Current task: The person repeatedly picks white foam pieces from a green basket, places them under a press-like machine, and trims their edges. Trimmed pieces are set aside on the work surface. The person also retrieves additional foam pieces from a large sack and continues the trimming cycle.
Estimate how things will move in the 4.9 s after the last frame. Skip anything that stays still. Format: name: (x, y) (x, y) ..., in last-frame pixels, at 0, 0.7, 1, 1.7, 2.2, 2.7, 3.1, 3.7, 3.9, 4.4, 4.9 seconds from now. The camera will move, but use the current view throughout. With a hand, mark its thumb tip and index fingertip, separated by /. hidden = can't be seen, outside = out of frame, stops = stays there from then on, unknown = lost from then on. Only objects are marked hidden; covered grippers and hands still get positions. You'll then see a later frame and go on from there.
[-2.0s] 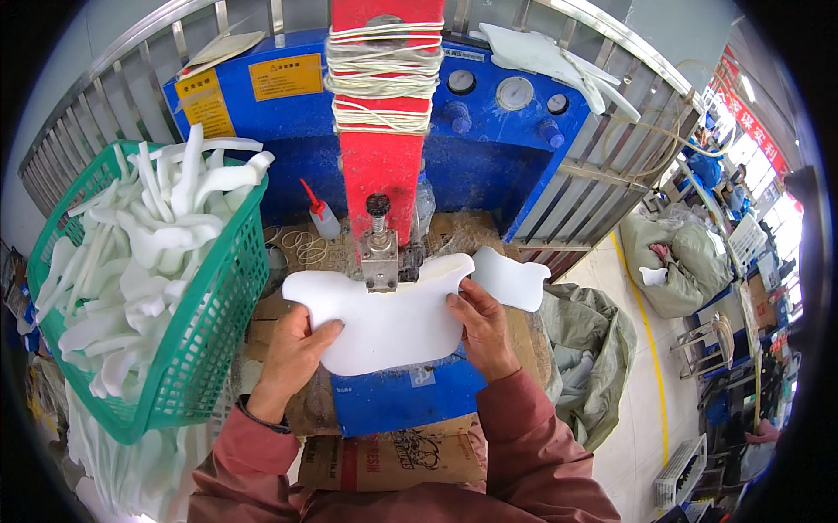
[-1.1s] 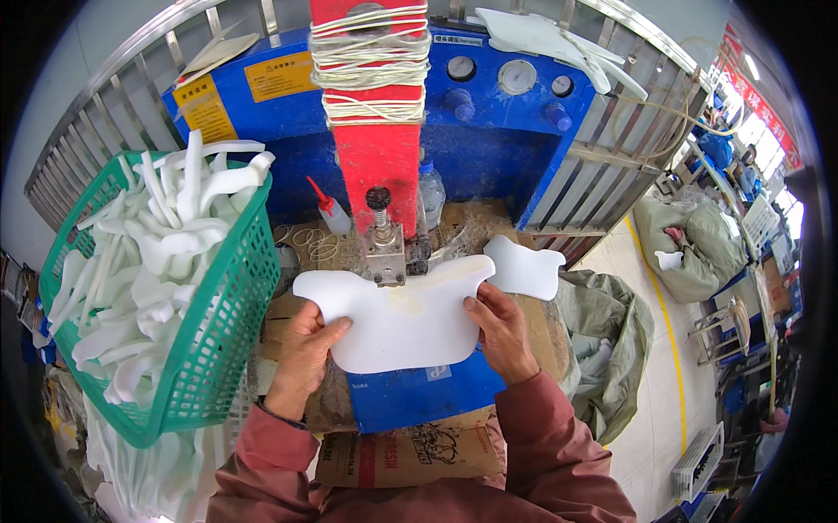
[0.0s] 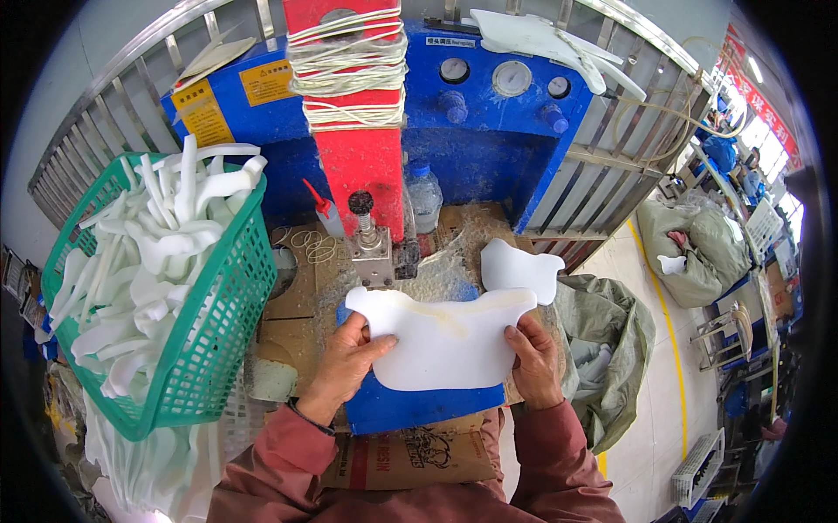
wide white foam panel: (443, 343) (468, 349) (457, 374) (418, 396) stops
narrow curved white foam strip: hidden hidden hidden hidden (132, 202) (299, 419) (403, 430) (421, 382) stops
left hand: (393, 339)/(391, 308) (420, 343)/(421, 320) (414, 375)/(395, 379) (166, 254)/(168, 207) (131, 222)/(126, 193) (248, 417)/(230, 347) (361, 416)/(355, 371) (354, 385)/(354, 373) (356, 380)/(354, 369) stops
right hand: (510, 330)/(501, 312) (530, 342)/(524, 324) (518, 366)/(508, 350) (501, 374)/(499, 363) (499, 386)/(499, 371) (409, 478)/(409, 445) (421, 458)/(410, 417) (428, 418)/(414, 384) (426, 410)/(412, 376) (422, 407)/(411, 376) (422, 404)/(413, 378)

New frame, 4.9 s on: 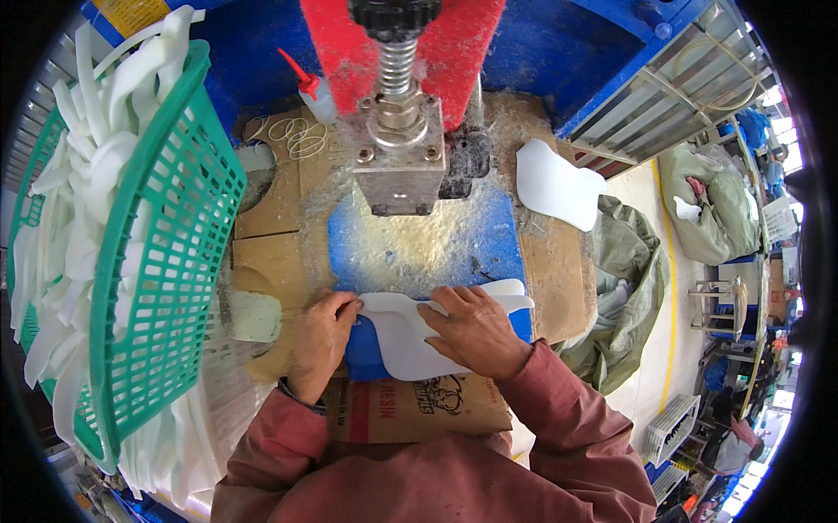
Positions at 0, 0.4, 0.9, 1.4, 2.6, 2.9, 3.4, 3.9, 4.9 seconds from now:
left hand: (357, 304)/(351, 299) (354, 300)/(347, 295) (384, 303)/(383, 291) (416, 322)/(415, 306) (461, 332)/(469, 311) (462, 327)/(465, 320) (460, 330)/(467, 316) (475, 313)/(475, 291) (474, 309)/(471, 293)
right hand: (435, 342)/(425, 310) (436, 335)/(425, 309) (434, 324)/(428, 313) (496, 313)/(497, 301) (494, 293)/(495, 283) (515, 300)/(516, 293) (514, 289)/(519, 286) (513, 301)/(519, 294) (514, 289)/(519, 286)

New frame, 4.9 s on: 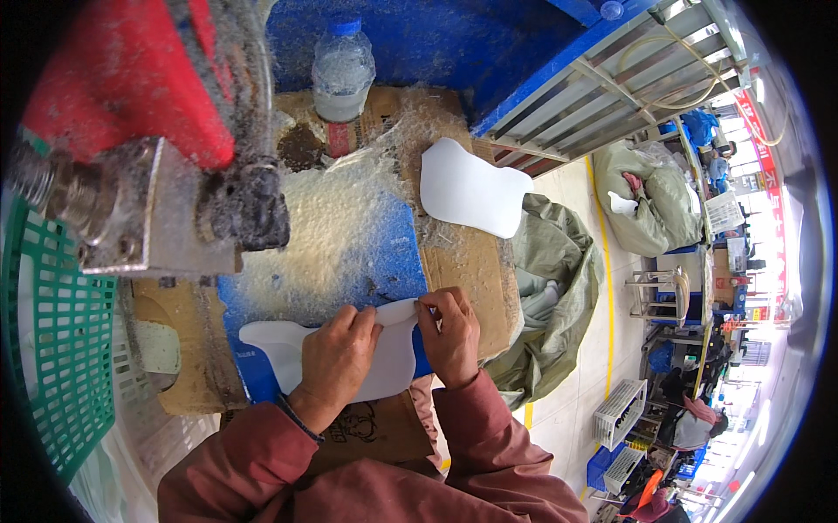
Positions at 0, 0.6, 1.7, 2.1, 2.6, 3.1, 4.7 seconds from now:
wide white foam panel: (340, 360) (340, 360) (330, 385) (288, 431) (318, 415) (326, 406) hidden
narrow curved white foam strip: (335, 337) (337, 333) (291, 396) (248, 457) (282, 443) (299, 422) hidden
left hand: (377, 331)/(372, 314) (379, 326)/(375, 311) (251, 409)/(233, 371) (275, 396)/(264, 368) (167, 420)/(191, 369) (219, 430)/(209, 395) unknown
right hand: (422, 306)/(426, 303) (419, 301)/(427, 298) (369, 425)/(367, 419) (357, 489)/(352, 512) (405, 452)/(410, 452) (421, 402)/(427, 384) (296, 422)/(281, 404)

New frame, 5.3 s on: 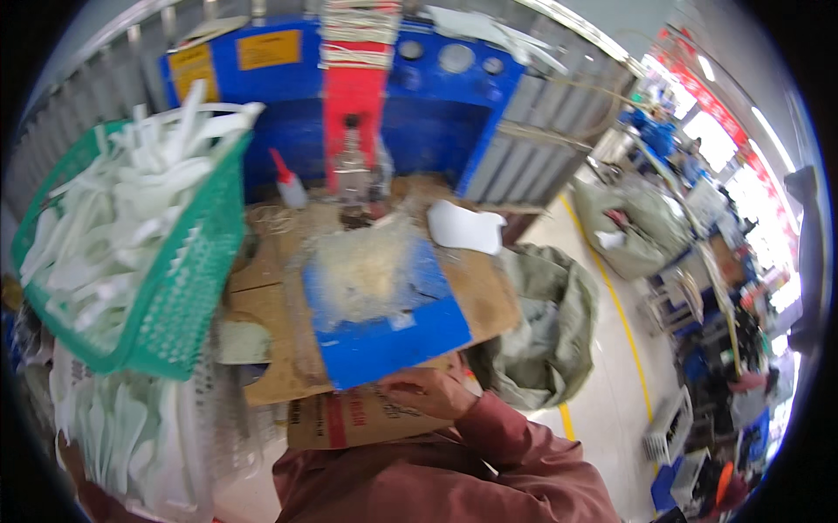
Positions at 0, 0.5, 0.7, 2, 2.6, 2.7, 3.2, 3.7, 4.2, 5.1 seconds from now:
wide white foam panel: (465, 228) (465, 228) (465, 228) (465, 228) (471, 225) (472, 217) (450, 296) (380, 324) (344, 327) (317, 289)
left hand: (62, 430)/(52, 420) (133, 475)/(115, 432) (295, 479)/(297, 458) (367, 411)/(362, 406) (372, 409)/(372, 398) (373, 413)/(376, 400) (355, 367)/(355, 342) (292, 351)/(310, 334) (296, 350)/(292, 324) (259, 293)/(251, 263)
right hand: (394, 400)/(384, 387) (480, 365)/(488, 341) (466, 366)/(470, 349) (473, 290)/(476, 272) (493, 237)/(496, 234) (495, 233)/(495, 228) (508, 297)/(504, 285) (437, 311)/(430, 296) (392, 289)/(391, 290) (374, 255)/(368, 259)

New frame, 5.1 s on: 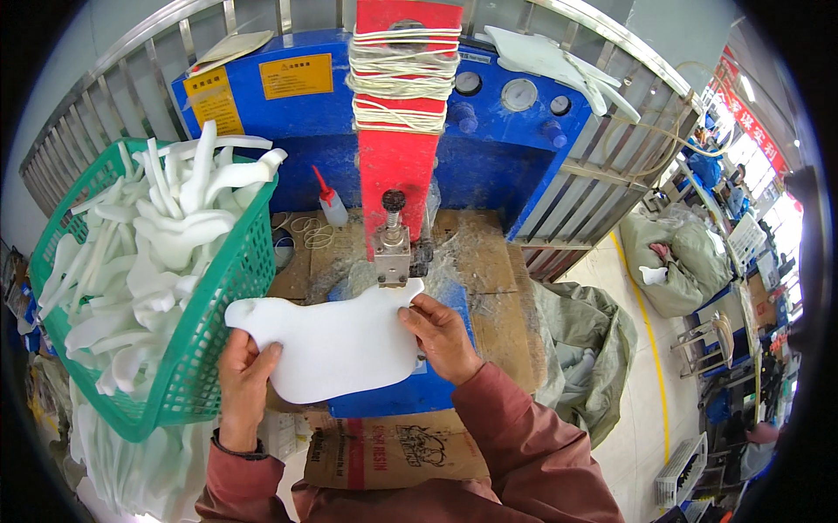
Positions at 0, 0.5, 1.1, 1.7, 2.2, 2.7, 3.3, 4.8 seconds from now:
wide white foam panel: (338, 346) (363, 329) (395, 319) (384, 315) (408, 327) (428, 333) (454, 344) (417, 389)
left hand: (276, 347)/(267, 311) (306, 325)/(299, 293) (339, 317)/(338, 291) (325, 310)/(323, 283) (345, 318)/(344, 294) (370, 324)/(369, 298) (399, 335)/(403, 316) (358, 434)/(356, 403)
right hand: (401, 312)/(395, 314) (430, 300)/(421, 294) (465, 292)/(455, 285) (450, 286)/(442, 280) (476, 301)/(465, 293) (496, 311)/(486, 300) (517, 329)/(508, 318) (514, 400)/(509, 395)

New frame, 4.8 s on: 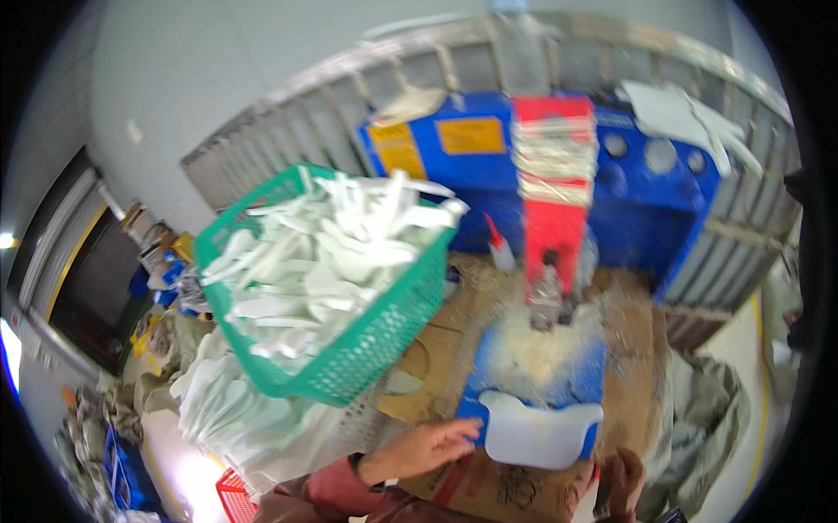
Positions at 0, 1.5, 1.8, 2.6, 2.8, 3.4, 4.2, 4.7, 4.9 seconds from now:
narrow curved white foam strip: hidden (301, 325) (225, 270) (498, 468) (530, 446) (533, 416) stops
left hand: (468, 448)/(477, 422) (295, 334)/(309, 305) (177, 254)/(183, 234) (463, 451)/(478, 426) (462, 432)/(473, 414) (474, 407)/(478, 396) (479, 400)/(476, 395) stops
right hand: (615, 459)/(613, 453) (585, 440)/(584, 428) (592, 438)/(591, 424) (506, 496)/(505, 458) (522, 471)/(528, 435) (519, 438)/(522, 408) (518, 435)/(520, 406) (521, 425)/(522, 407) (523, 421)/(522, 409)

